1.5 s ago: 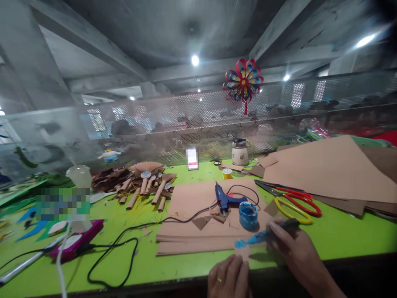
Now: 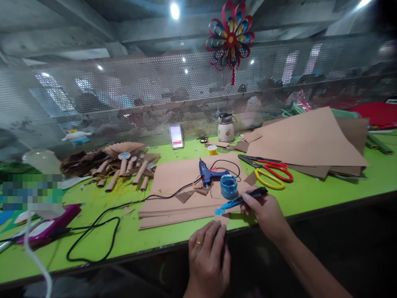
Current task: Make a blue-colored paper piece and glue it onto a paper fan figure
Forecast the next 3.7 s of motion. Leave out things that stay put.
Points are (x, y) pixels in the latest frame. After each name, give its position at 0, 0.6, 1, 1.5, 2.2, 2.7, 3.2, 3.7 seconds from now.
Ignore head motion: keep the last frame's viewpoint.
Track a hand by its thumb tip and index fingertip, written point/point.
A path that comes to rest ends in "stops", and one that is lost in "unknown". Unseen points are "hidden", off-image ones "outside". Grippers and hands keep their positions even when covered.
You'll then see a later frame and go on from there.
right hand: (242, 194)/(243, 197) (239, 197)/(240, 198) (235, 200)/(236, 201) (233, 201)/(234, 202) (235, 198)/(237, 202) (234, 201)/(235, 203) (234, 199)/(236, 201) (235, 198)/(237, 200)

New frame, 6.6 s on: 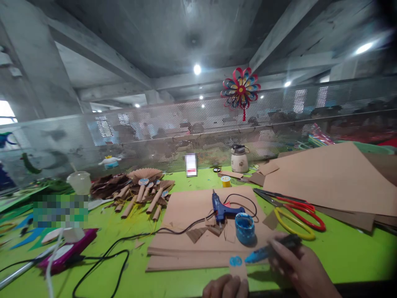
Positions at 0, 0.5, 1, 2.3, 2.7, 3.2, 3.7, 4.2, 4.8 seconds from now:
black pen with blue paint-covered tip: (273, 249) (272, 240) (275, 243) (265, 243) (270, 242) (265, 248) (266, 253) (264, 256) (263, 256)
right hand: (268, 241)/(269, 246) (269, 229)/(270, 237) (272, 232)/(273, 238) (264, 237)/(265, 240) (268, 236)/(269, 238) (264, 242)/(264, 244) (263, 247)/(264, 250) (262, 250)/(263, 254) (261, 250)/(262, 255)

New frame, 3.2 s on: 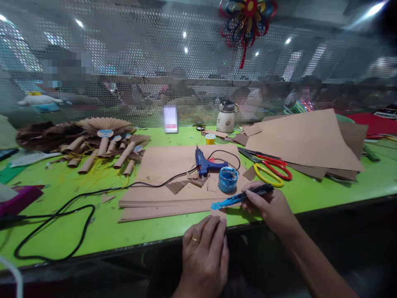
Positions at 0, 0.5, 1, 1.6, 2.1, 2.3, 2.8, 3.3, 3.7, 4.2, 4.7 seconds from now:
right hand: (246, 192)/(245, 193) (245, 196)/(244, 198) (243, 198)/(241, 201) stops

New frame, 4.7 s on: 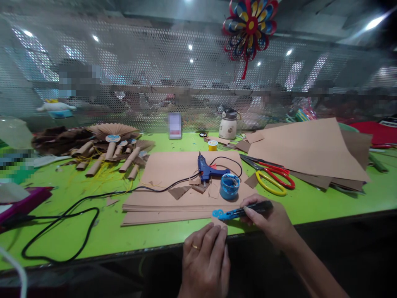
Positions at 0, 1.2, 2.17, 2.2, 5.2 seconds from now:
black pen with blue paint-covered tip: (246, 211) (246, 212) (247, 213) (247, 213) (275, 177)
right hand: (243, 208)/(242, 210) (247, 212)/(245, 212) (248, 213)/(245, 213) (248, 213)/(245, 213) (278, 173)/(271, 173)

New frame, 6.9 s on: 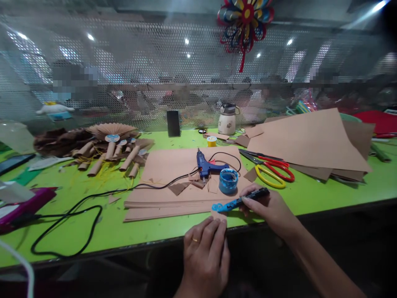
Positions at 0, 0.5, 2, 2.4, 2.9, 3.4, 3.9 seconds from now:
right hand: (243, 199)/(242, 198) (240, 200)/(240, 200) (241, 201)/(240, 201) (241, 199)/(241, 200) (241, 199)/(241, 200) (241, 200)/(242, 201) (249, 193)/(249, 196)

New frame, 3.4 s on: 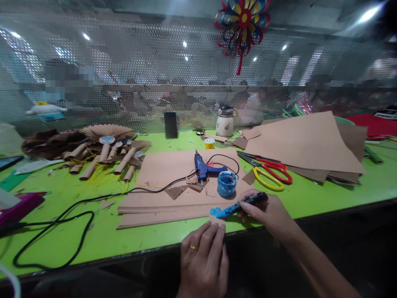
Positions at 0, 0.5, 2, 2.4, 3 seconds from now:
black pen with blue paint-covered tip: (242, 205) (249, 201) (263, 207) (265, 216) (264, 213)
left hand: (223, 245)/(227, 228) (223, 245)/(227, 228) (220, 262)/(231, 240) (217, 265)/(223, 248) (213, 263)/(222, 245)
right hand: (240, 204)/(241, 205) (248, 197)/(249, 200) (261, 191)/(259, 202) (267, 205)/(266, 216) (263, 205)/(261, 211)

